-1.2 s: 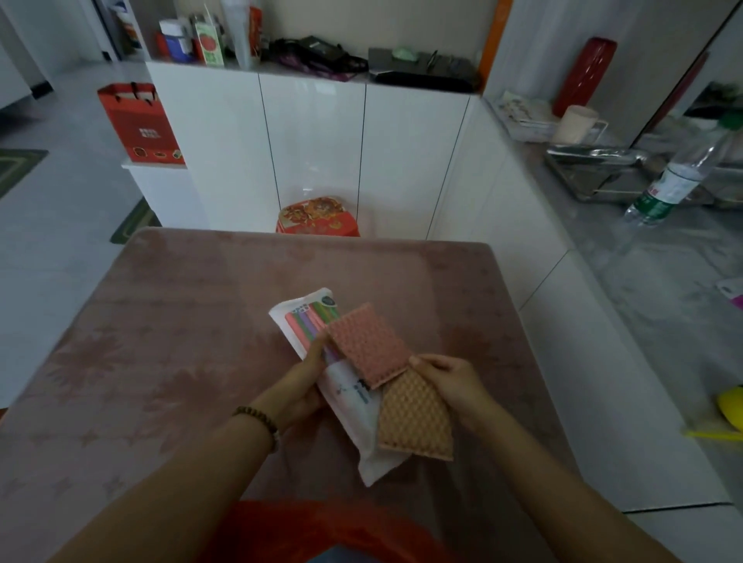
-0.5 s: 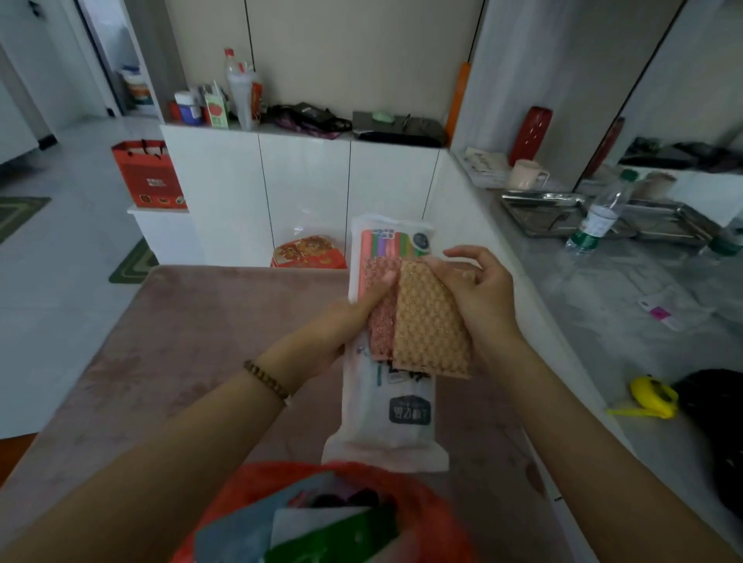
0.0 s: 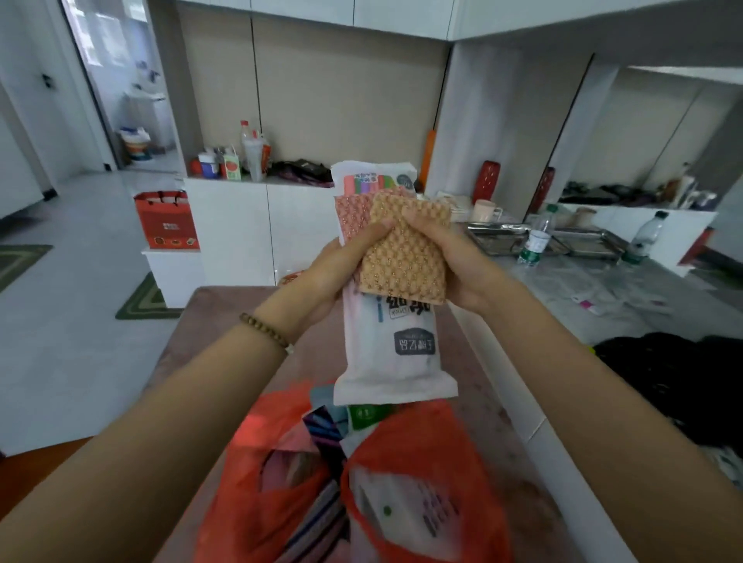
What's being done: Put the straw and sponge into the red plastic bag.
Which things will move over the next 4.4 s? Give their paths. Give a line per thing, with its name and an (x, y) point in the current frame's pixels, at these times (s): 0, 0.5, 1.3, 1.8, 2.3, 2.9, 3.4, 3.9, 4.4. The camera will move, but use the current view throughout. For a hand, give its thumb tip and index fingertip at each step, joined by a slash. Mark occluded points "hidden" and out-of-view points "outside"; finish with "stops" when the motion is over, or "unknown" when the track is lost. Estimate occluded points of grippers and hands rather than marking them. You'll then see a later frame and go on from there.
white pack of colorful straws: (388, 296) (399, 549) outside (331, 509) (298, 527) (344, 444) stops
pink sponge: (354, 221) (404, 384) (310, 490) hidden hidden hidden hidden hidden hidden
tan sponge: (405, 250) outside hidden (373, 523) outside outside stops
red plastic bag: (354, 488) (354, 488) (339, 496) (360, 510) (366, 510) (371, 504) (377, 437) (359, 424) (356, 424)
left hand: (394, 225)/(392, 230) (310, 473)/(308, 473) (186, 359)/(216, 387) (147, 408)/(259, 411) (141, 397)/(240, 384) (199, 355)/(257, 371) (224, 206)/(260, 235) (292, 256)/(281, 292) (254, 308)/(264, 336)
right hand: (396, 217)/(388, 222) (446, 409)/(425, 400) (367, 486)/(336, 509) (397, 401)/(394, 412) (289, 497)/(364, 459) (541, 409)/(549, 441) (450, 239)/(484, 246) (414, 292)/(415, 297) (389, 338)/(380, 357)

